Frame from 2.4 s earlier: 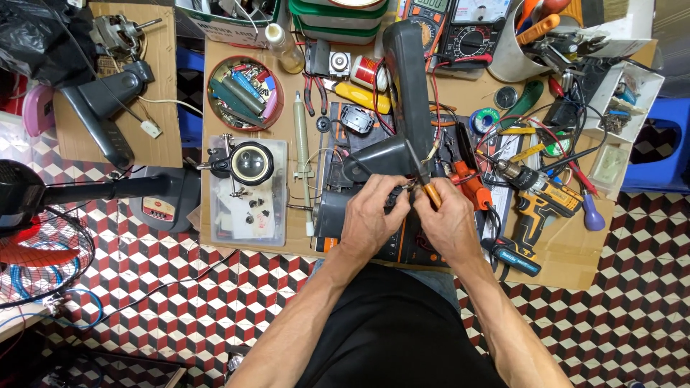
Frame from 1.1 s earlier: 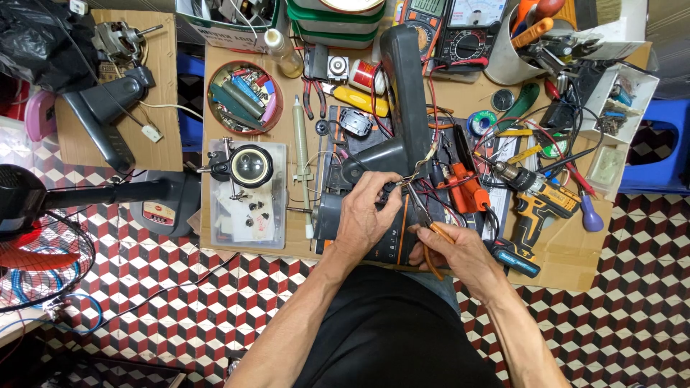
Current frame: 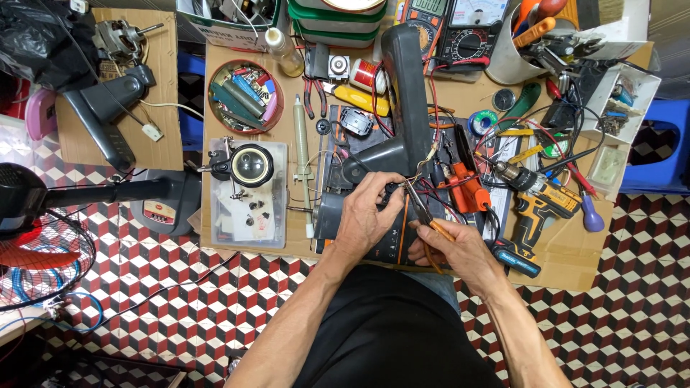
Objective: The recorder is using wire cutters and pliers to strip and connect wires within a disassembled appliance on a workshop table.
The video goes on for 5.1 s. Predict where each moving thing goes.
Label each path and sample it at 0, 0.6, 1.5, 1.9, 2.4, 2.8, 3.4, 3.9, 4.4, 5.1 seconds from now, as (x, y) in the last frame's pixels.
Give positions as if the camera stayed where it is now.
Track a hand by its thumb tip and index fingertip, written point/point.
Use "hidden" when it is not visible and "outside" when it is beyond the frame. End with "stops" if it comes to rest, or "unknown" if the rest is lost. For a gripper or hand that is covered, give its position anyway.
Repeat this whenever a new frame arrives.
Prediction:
orange-handled needle-nose pliers: (424, 218) (424, 218) (428, 214) (421, 216) (425, 213) (474, 178) (433, 205) (428, 210) stops
small black switch with attached wires: (388, 193) (390, 193) (390, 191) (389, 190) (389, 189) (390, 193) (401, 184) (397, 184) (396, 186) (397, 190)
right hand: (424, 228)/(411, 230) (424, 229)/(410, 229) (422, 225)/(427, 243) (413, 225)/(414, 243) (425, 220)/(432, 223) (463, 190)/(465, 208) (425, 214)/(430, 233) (423, 218)/(419, 233) (414, 222)/(413, 243) (420, 224)/(410, 234)

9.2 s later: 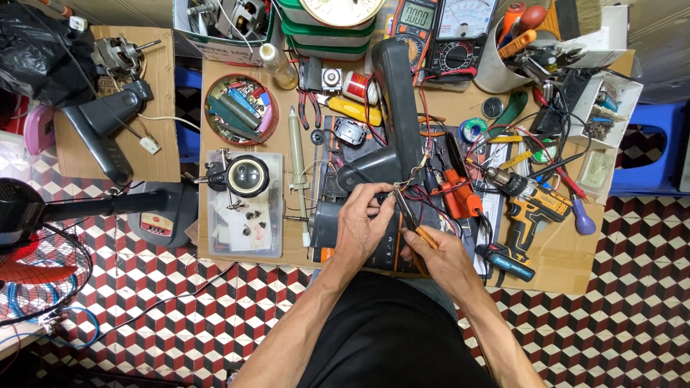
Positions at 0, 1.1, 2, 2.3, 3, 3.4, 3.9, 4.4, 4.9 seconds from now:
orange-handled needle-nose pliers: (411, 221) (418, 222) (424, 203) (471, 174) (400, 174) (275, 122) (279, 106) (324, 166) (473, 195)
small black switch with attached wires: (384, 197) (384, 197) (403, 177) (406, 198) (380, 197) (371, 196) (368, 194) (388, 205) (408, 215)
left hand: (392, 200)/(390, 188) (395, 197)/(394, 188) (411, 175)/(403, 171) (416, 198)/(410, 193) (380, 195)/(377, 185) (378, 194)/(375, 189) (375, 191)/(373, 184) (395, 201)/(390, 196) (416, 221)/(408, 206)
right hand: (407, 234)/(403, 249) (411, 231)/(422, 244) (423, 211)/(431, 216) (465, 178)/(467, 193) (390, 187)/(394, 207) (274, 133)/(296, 131) (295, 112)/(298, 105) (328, 182)/(321, 195) (460, 212)/(450, 207)

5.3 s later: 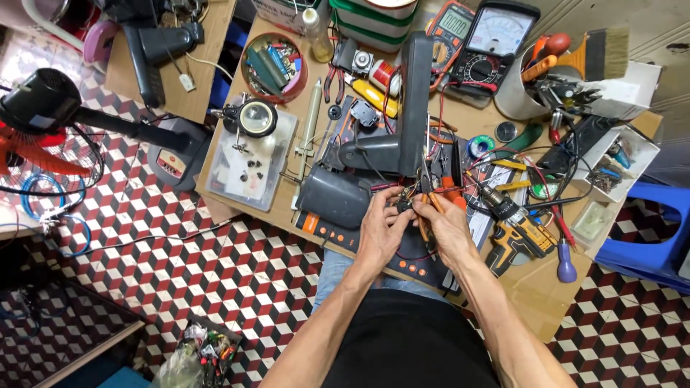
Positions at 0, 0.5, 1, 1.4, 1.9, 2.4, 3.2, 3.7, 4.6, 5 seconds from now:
orange-handled needle-nose pliers: (427, 188) (422, 192) (423, 193) (418, 196) (424, 196) (423, 197) (426, 240) (422, 240) (430, 237) (430, 238)
small black switch with attached wires: (403, 204) (398, 209) (407, 215) (408, 218) (409, 219) (406, 219) (392, 212) (390, 214) (396, 212) (403, 222)
left hand: (411, 211)/(400, 188) (406, 216)/(401, 196) (403, 208)/(407, 201) (403, 211)/(402, 207) (403, 211)/(403, 207) (399, 209)/(401, 206) (401, 208)/(400, 200) (401, 210)/(399, 202) (404, 213)/(408, 197) (407, 214)/(410, 208)
right hand: (416, 203)/(414, 201) (410, 208)/(407, 206) (414, 206)/(413, 208) (412, 208)/(416, 210) (414, 211)/(414, 214) (412, 212)/(411, 213) (423, 254)/(425, 271) (421, 253)/(415, 264) (427, 250)/(430, 262) (430, 251)/(427, 267)

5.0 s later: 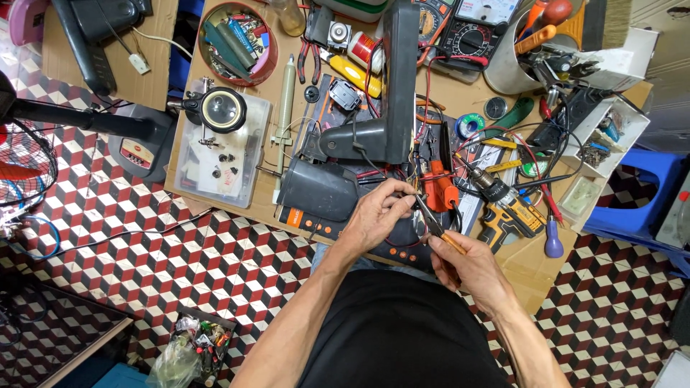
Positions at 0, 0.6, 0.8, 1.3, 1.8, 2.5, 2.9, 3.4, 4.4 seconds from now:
orange-handled needle-nose pliers: (434, 225) (440, 225) (438, 227) (441, 230) (441, 231) (439, 233) (436, 233) (495, 191) (424, 179)
small black switch with attached wires: (405, 209) (405, 206) (405, 207) (406, 209) (407, 209) (407, 211) (404, 213) (381, 219) (405, 206)
left hand: (411, 201)/(413, 193) (411, 201)/(412, 193) (412, 202)/(413, 194) (411, 207)/(410, 199) (411, 208)/(410, 201) (408, 212)/(407, 203) (409, 211)/(409, 205) (376, 215)/(378, 213) (397, 200)/(399, 194)
right hand: (435, 240)/(431, 256) (442, 243)/(437, 245) (441, 242)/(432, 247) (442, 241)/(442, 260) (444, 243)/(439, 260) (443, 243)/(445, 265) (436, 247)/(442, 268) (490, 205)/(482, 229) (413, 197)/(411, 195)

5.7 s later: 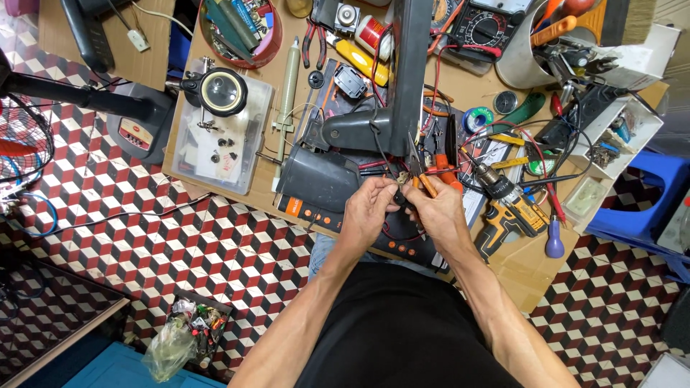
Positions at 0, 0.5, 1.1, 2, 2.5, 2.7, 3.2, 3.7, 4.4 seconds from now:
orange-handled needle-nose pliers: (416, 169) (414, 167) (415, 168) (414, 167) (413, 170) (411, 171) (416, 174) (416, 178) (436, 212)
small black switch with attached wires: (400, 198) (398, 199) (398, 199) (395, 197) (396, 199) (397, 201) (398, 204) (398, 205) (385, 192)
right hand: (404, 187)/(406, 191) (402, 187)/(401, 190) (402, 187)/(402, 192) (400, 187)/(399, 193) (402, 190)/(401, 196) (402, 191)/(402, 197) (403, 193)/(403, 199) (404, 196)/(406, 201) (437, 225)/(434, 246)

